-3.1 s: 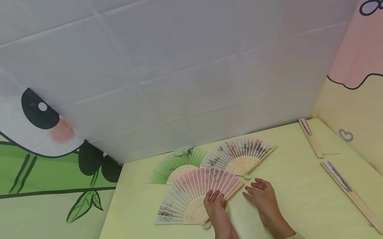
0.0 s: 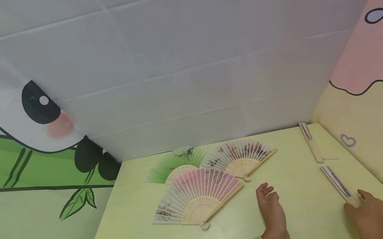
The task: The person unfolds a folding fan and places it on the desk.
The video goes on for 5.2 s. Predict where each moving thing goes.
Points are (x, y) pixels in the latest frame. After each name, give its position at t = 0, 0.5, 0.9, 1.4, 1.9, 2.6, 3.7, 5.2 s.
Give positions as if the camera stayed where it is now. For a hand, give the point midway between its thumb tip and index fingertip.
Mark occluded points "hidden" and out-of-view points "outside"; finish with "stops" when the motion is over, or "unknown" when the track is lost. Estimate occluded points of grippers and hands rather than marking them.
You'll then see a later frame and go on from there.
white folding fan with red flowers: (348, 198) (338, 196) (330, 195) (319, 193) (300, 194) (285, 196) (279, 187) (285, 179)
left hand: (266, 188) (268, 189) (273, 189) (284, 188) unknown

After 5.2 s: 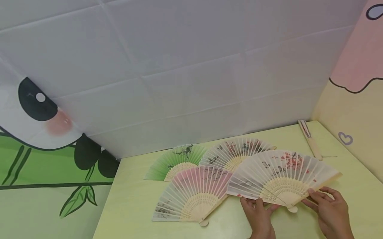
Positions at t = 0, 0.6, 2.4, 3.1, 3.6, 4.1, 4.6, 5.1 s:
right hand: (305, 187) (309, 192) (323, 185) (319, 161) (314, 150) (310, 141) (309, 141) (309, 144)

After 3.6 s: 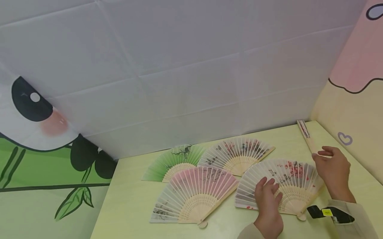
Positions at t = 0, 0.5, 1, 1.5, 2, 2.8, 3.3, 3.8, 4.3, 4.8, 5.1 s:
white folding fan with red blossom branch and grey mountains: (308, 139) (308, 139) (308, 139) (309, 139) (305, 141) (284, 143) (274, 154) (271, 161) (265, 168) (260, 172) (258, 173)
left hand: (264, 181) (264, 173) (269, 165) (270, 161) (274, 156) (272, 150) (267, 155) (265, 162) (259, 169) (253, 173) (251, 174)
right hand: (313, 151) (309, 141) (308, 141) (308, 145) (304, 147) (283, 152) (275, 163) (269, 166) (262, 170) (256, 174) (253, 175)

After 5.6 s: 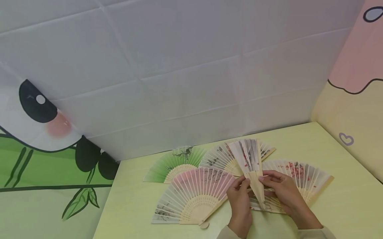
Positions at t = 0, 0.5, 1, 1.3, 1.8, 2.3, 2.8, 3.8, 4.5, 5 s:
white folding fan with red blossom branch and grey mountains: (251, 170) (247, 167) (243, 163) (237, 160) (230, 158) (215, 157) (196, 161) (156, 182) (140, 194) (139, 199)
left hand: (243, 175) (230, 172) (220, 175) (213, 175) (205, 178) (190, 178) (172, 185) (129, 212) (113, 225) (109, 227)
right hand: (251, 175) (256, 168) (257, 167) (254, 167) (248, 167) (232, 167) (212, 169) (171, 184) (157, 197) (155, 202)

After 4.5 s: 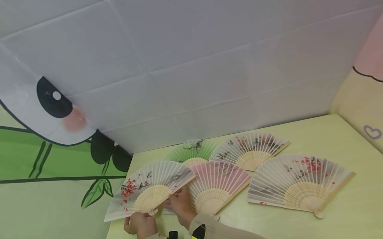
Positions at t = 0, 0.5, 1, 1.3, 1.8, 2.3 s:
white folding fan with red blossom branch and grey mountains: (151, 187) (150, 191) (150, 193) stops
right hand: (166, 190) (165, 194) (163, 196) (163, 199) (169, 195) (182, 182)

